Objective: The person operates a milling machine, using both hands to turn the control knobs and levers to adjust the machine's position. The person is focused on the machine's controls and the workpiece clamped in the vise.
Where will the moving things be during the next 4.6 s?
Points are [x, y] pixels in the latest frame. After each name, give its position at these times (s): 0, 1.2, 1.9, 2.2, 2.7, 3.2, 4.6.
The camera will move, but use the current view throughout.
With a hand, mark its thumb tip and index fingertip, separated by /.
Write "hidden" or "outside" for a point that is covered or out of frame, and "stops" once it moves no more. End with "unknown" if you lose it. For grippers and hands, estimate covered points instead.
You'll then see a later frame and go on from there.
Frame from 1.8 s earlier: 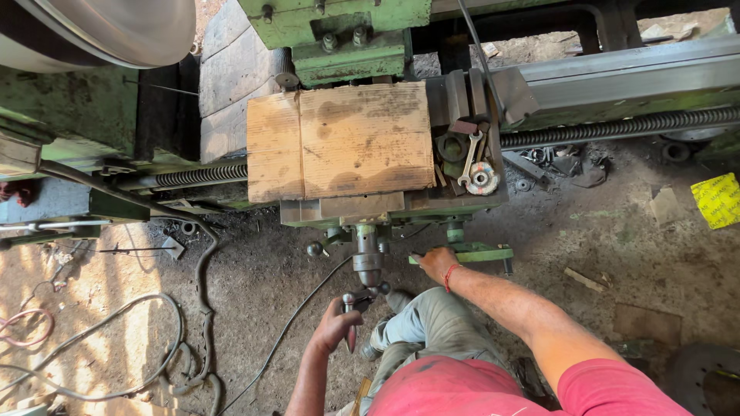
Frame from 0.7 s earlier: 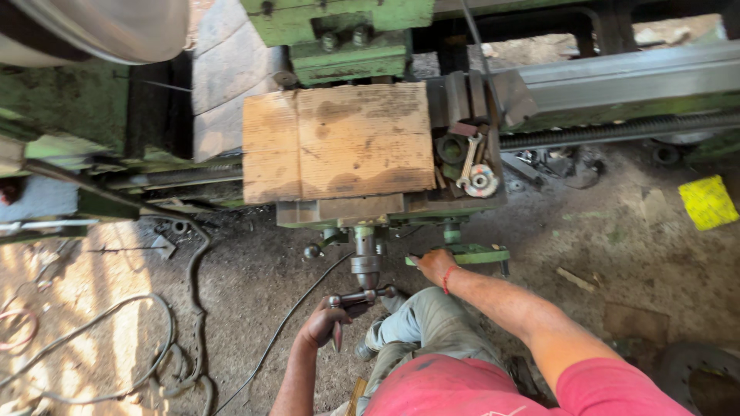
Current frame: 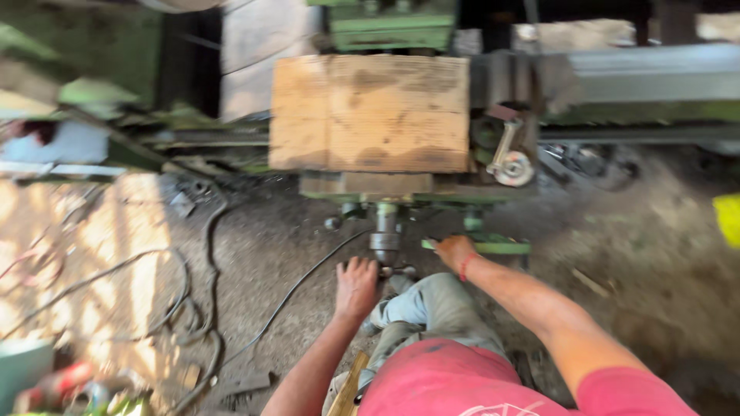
steel ball crank handle: [383, 273] [390, 275] [390, 284] [390, 287] [386, 281] [385, 273] [395, 283]
left hand: [378, 283]/[374, 270] [386, 283]/[378, 263] [386, 286]/[382, 271] [387, 286]/[383, 271] [376, 279]/[373, 265] [396, 273]/[378, 271] [391, 280]/[390, 273]

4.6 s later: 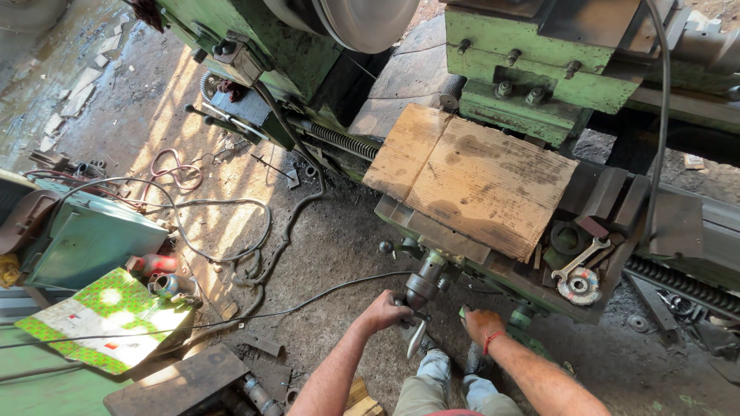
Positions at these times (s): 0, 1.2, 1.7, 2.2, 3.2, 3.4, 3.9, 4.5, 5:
steel ball crank handle: [412, 317] [419, 322] [423, 326] [426, 326] [410, 316] [409, 311] [408, 315] [396, 308] [394, 306]
left hand: [409, 313]/[413, 307] [404, 311]/[414, 309] [403, 310]/[414, 312] [405, 295]/[418, 305] [430, 338]/[419, 332] [427, 338]/[398, 294] [407, 326]/[403, 311] [394, 323]/[403, 302] [386, 316]/[397, 307]

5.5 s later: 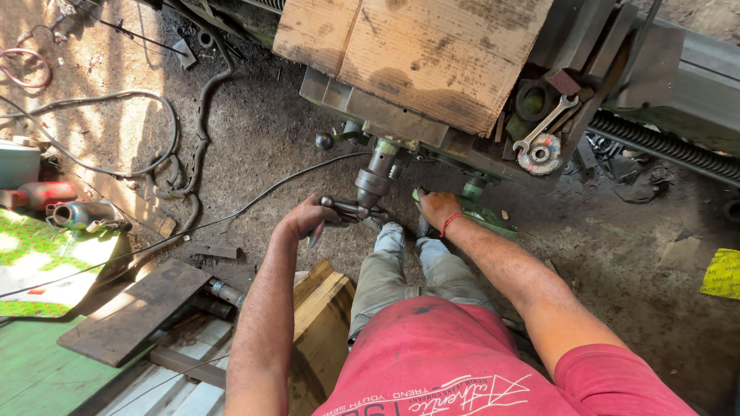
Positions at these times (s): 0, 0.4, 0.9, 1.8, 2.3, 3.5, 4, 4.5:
steel ball crank handle: [350, 209] [354, 208] [359, 209] [371, 213] [371, 211] [373, 217] [370, 216] [371, 211]
left hand: [335, 220]/[344, 208] [332, 207]/[341, 201] [337, 204]/[348, 200] [361, 193]/[357, 198] [366, 208]/[364, 196] [385, 213]/[383, 211] [388, 207]/[388, 210] [385, 211]/[384, 219]
right hand: [417, 203]/[420, 191] [419, 202]/[422, 192] [422, 203]/[423, 197] [424, 204]/[426, 195] [423, 202]/[426, 194] [433, 205]/[428, 195] [430, 203]/[428, 196] [423, 204]/[427, 197]

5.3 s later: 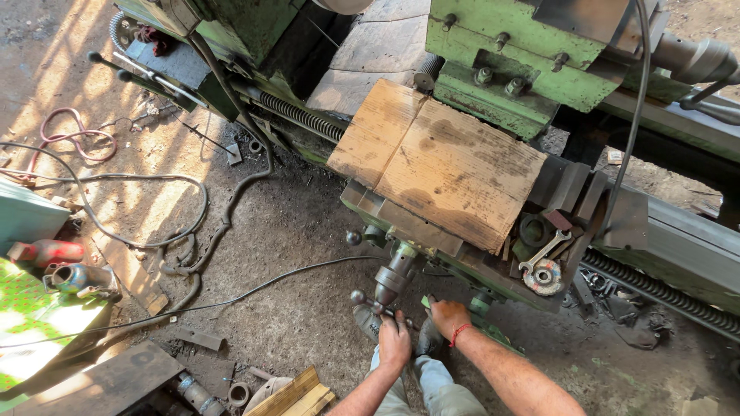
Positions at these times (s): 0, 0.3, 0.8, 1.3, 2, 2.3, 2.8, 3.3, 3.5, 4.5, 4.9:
left hand: [399, 311]/[397, 318] [398, 311]/[399, 319] [396, 309]/[402, 318] [391, 309]/[399, 326] [387, 337]/[366, 297] [373, 325]/[370, 300] [365, 320]/[366, 318] [369, 315]/[374, 311] [367, 312]/[372, 305] [371, 306]/[363, 292] [371, 297]/[370, 288]

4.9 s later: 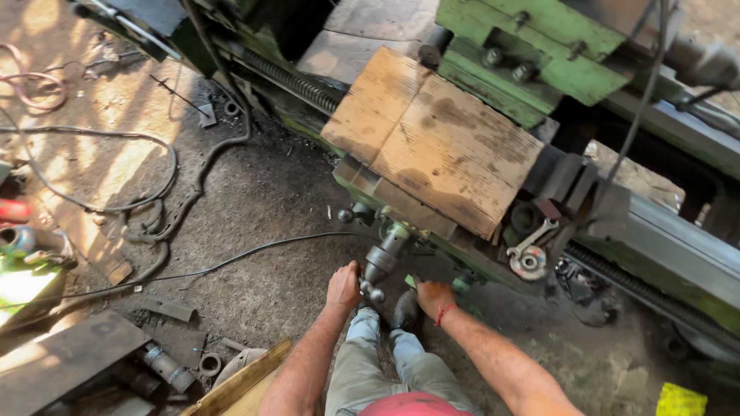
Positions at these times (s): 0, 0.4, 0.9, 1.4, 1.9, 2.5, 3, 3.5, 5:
left hand: [359, 283]/[358, 273] [360, 291]/[356, 276] [377, 285]/[375, 292] [393, 295]/[390, 308] [405, 311]/[399, 322] [383, 331]/[359, 288] [361, 316]/[364, 303] [348, 303]/[355, 296] [343, 272]/[345, 263]
right hand: [421, 288]/[416, 279] [411, 290]/[412, 282] [411, 289]/[411, 283] [409, 292]/[413, 286] [409, 291]/[414, 287] [406, 293]/[412, 286] [407, 293]/[410, 287] [407, 293]/[412, 286] [420, 287]/[414, 275]

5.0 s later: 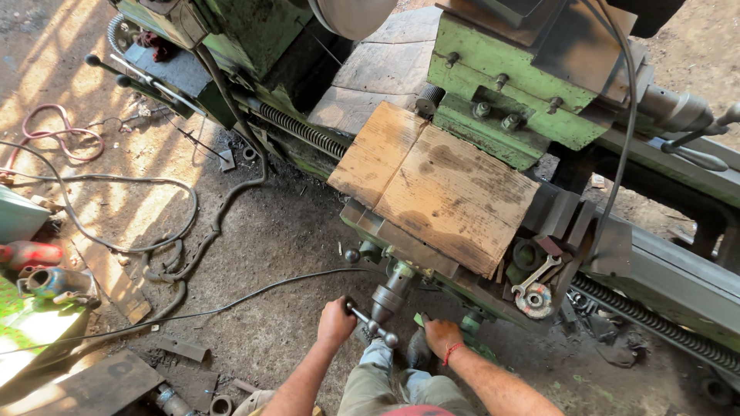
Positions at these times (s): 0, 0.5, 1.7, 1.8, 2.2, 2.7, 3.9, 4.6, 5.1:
steel ball crank handle: [370, 325] [375, 330] [386, 337] [385, 335] [388, 336] [376, 339] [367, 334] [371, 331] [377, 335]
left hand: [351, 313]/[353, 304] [372, 329]/[366, 316] [423, 339]/[417, 354] [421, 340]/[422, 356] [422, 375]/[413, 373] [393, 369]/[370, 327] [353, 341]/[359, 338] [346, 324]/[354, 321] [367, 316]/[356, 313]

